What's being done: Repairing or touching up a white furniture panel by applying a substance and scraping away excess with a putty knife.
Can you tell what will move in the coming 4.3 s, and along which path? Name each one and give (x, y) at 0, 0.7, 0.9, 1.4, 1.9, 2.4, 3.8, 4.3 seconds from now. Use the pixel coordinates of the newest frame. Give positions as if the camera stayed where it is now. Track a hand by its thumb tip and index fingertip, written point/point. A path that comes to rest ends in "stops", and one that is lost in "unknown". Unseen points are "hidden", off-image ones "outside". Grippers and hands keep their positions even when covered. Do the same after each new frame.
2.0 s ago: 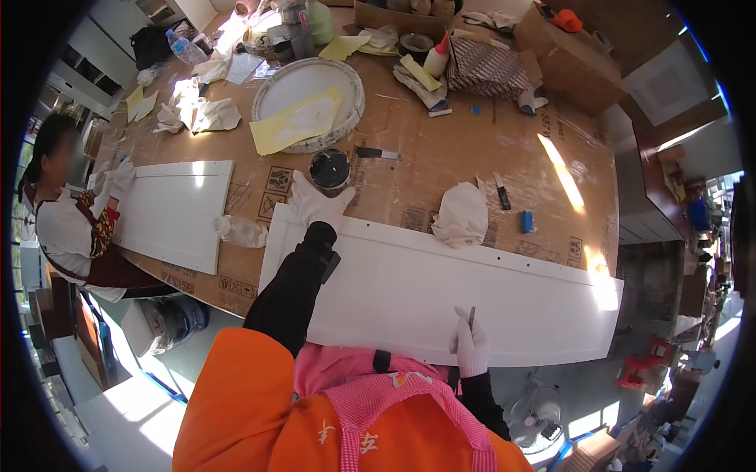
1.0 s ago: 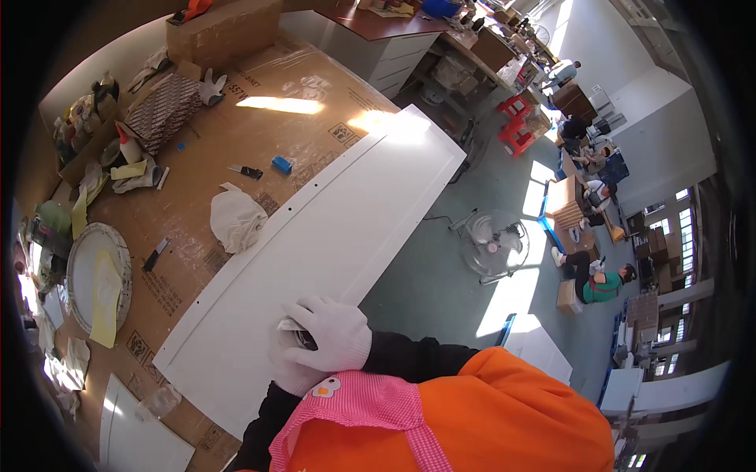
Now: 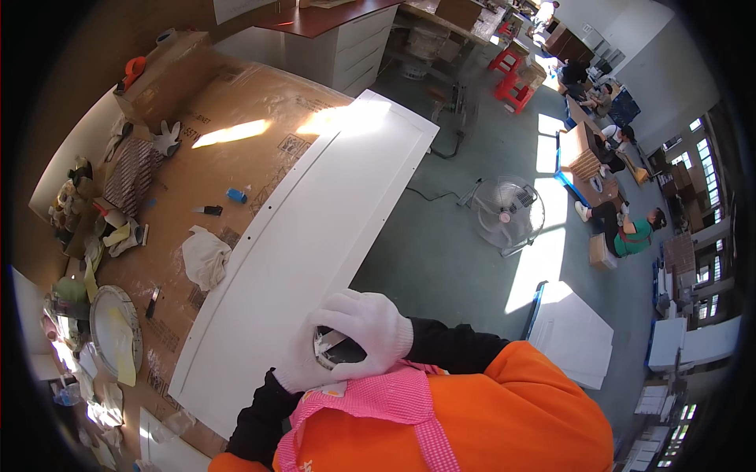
small round putty jar: (330, 352) (279, 361) (266, 362) (238, 365) (233, 376) (226, 366) (241, 389) (259, 398)
black round jar lid: (340, 346) (261, 434) (249, 429) (236, 360) (233, 369) (190, 343) (180, 306) (180, 306)
small metal putty blade: (330, 341) (224, 439) (208, 430) (209, 349) (205, 368) (183, 341) (238, 394) (263, 406)
left hand: (355, 372)/(335, 317) (282, 420)/(252, 368) (266, 418)/(233, 368) (257, 358)/(228, 335) (254, 379)/(228, 348) (248, 383)/(212, 343) (261, 396)/(217, 374) (276, 402)/(238, 385)
right hand: (336, 365)/(316, 320) (261, 452)/(212, 429) (243, 447)/(199, 424) (221, 373)/(205, 331) (218, 383)/(198, 353) (198, 367)/(171, 333) (244, 390)/(239, 388) (274, 402)/(271, 402)

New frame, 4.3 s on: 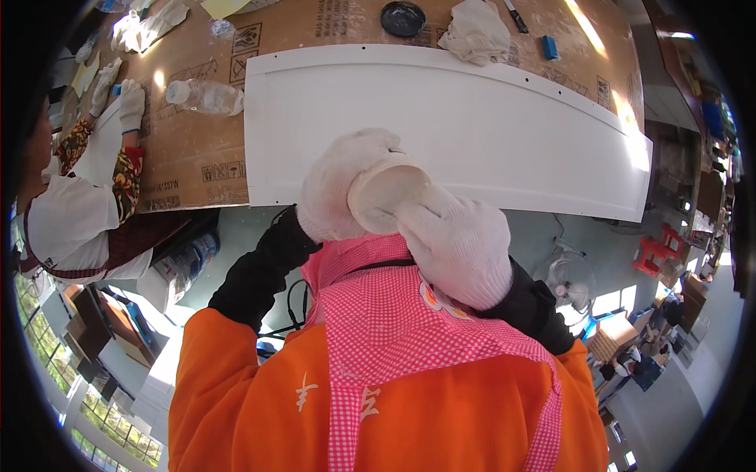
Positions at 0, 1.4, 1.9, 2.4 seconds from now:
small round putty jar: (389, 196) (385, 190) (424, 178) (526, 232)
small metal putty blade: (395, 214) (380, 209) (464, 190) (573, 272)
left hand: (396, 218)/(391, 158) (405, 210)/(373, 154) (442, 203)/(412, 142) (518, 258)/(531, 207)
right hand: (414, 228)/(414, 224) (399, 217)/(392, 215) (479, 195)/(472, 213) (579, 285)/(570, 284)

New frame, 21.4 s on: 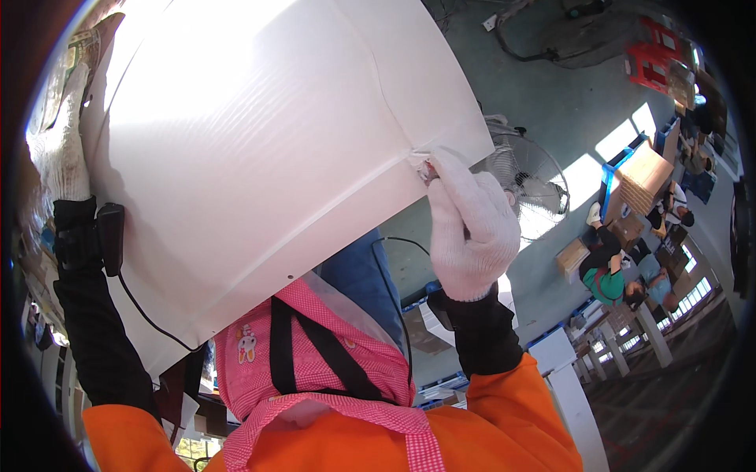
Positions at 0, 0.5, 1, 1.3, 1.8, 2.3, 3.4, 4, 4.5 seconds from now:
small round putty jar: hidden hidden hidden (76, 66) (95, 55) (99, 49) hidden hidden hidden
small metal putty blade: (423, 168) (455, 147) (403, 175) (398, 240) (327, 251) (363, 12) outside outside outside
right hand: (433, 184)/(434, 152) (455, 167)/(464, 134) (413, 191)/(415, 160) (389, 253)/(393, 213) (324, 262)/(313, 269) (380, 28)/(368, 38) outside outside outside

